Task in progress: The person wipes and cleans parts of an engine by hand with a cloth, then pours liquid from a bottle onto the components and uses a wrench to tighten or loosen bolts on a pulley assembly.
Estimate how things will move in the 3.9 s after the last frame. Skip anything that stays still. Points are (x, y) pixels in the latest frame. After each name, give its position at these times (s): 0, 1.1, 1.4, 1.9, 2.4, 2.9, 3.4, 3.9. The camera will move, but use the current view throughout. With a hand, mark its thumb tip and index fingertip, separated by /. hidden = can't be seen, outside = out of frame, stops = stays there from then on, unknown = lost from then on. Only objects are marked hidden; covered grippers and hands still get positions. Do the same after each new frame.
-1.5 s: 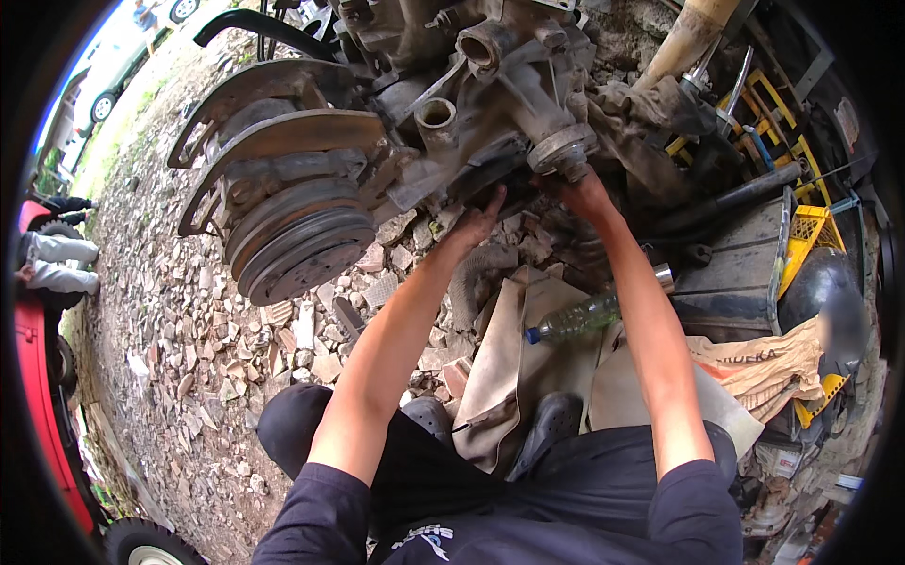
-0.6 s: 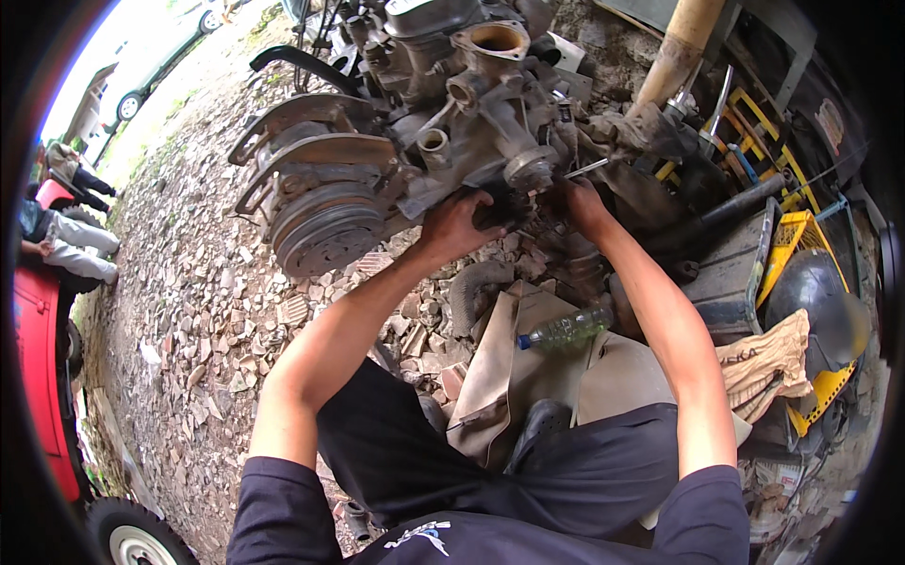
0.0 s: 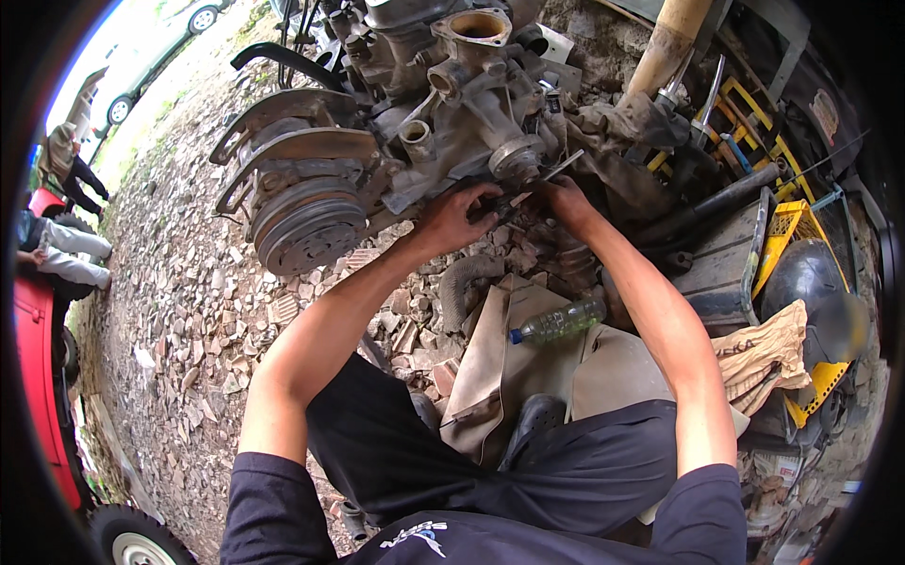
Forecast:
slim metal wrench: (552, 174) (554, 163) (560, 165) (573, 170) (572, 172) (571, 174) (570, 175) (556, 173)
left hand: (496, 221)/(496, 192) (485, 253)/(474, 216) (481, 254)/(474, 220) (484, 257)/(473, 230) (483, 263)/(476, 222) (471, 261)/(468, 221) (478, 267)/(474, 224) (476, 265)/(478, 217)
right hand: (531, 183)/(518, 189) (529, 174)/(535, 173) (536, 171)/(537, 181) (552, 176)/(554, 177) (532, 175)/(534, 175) (531, 176)/(538, 172) (550, 178)/(552, 183) (529, 180)/(524, 180)

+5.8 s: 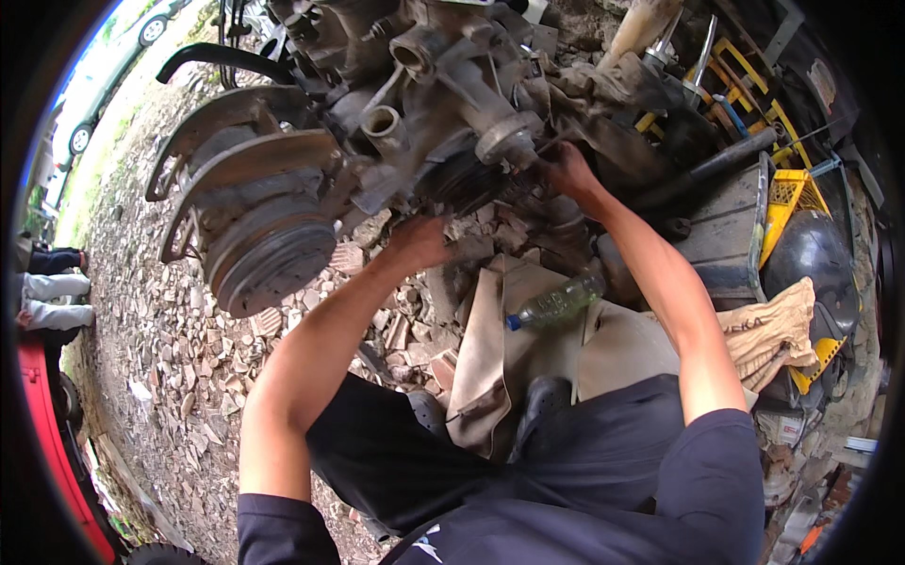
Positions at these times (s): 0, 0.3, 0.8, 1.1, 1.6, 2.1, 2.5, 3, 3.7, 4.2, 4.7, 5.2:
slim metal wrench: (540, 151) (547, 153) (545, 147) (545, 149) (544, 152) (550, 145) (546, 146) hidden hidden (538, 139) (576, 154) (559, 152)
left hand: (461, 247)/(449, 215) (453, 249)/(440, 218) (458, 238)/(443, 214) (455, 237)/(441, 212) (458, 238)/(448, 214) (444, 231)/(438, 225) (452, 211)/(430, 220) (428, 223)/(435, 209) (443, 224)/(426, 206) (465, 196)/(453, 200) (514, 335)/(505, 306) (506, 319)/(503, 297)
right hand: (530, 161)/(532, 161) (527, 165)/(527, 165) (533, 156)/(532, 156) (509, 160)/(508, 164) (522, 164)/(525, 164) (538, 159)/(538, 155) (531, 148)/(534, 147) (548, 158)/(548, 159) (516, 151)/(516, 151) (519, 150)/(520, 151) (563, 158)/(571, 153) (547, 163)/(551, 159)

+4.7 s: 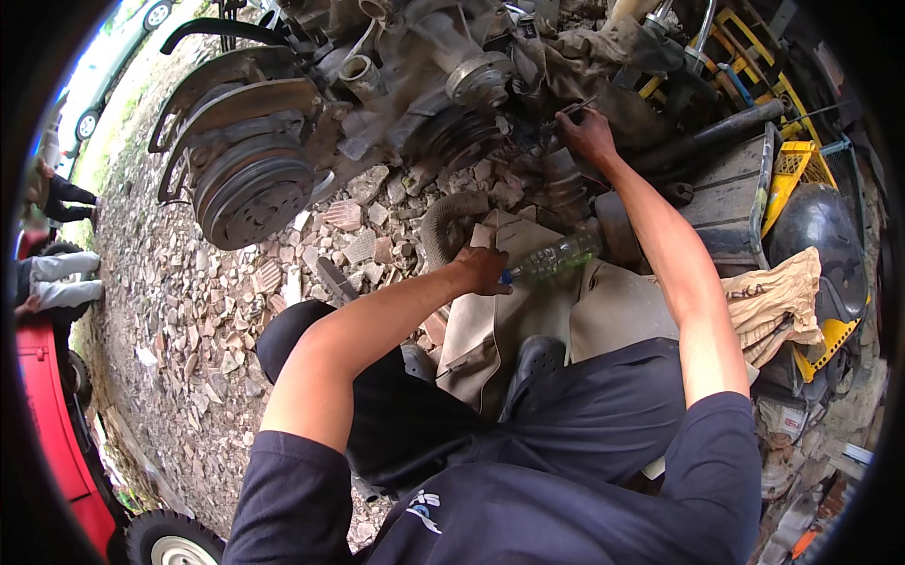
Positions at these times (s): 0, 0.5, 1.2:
clear plastic bottle with blue cap: (550, 261) (545, 257) (545, 213)
slim metal wrench: (571, 113) (552, 109) (561, 115)
left hand: (507, 292)/(500, 263) (499, 275)/(497, 254) (547, 194)/(539, 168)
right hand: (558, 116)/(567, 112) (540, 120)/(546, 116) (554, 115)/(560, 115)

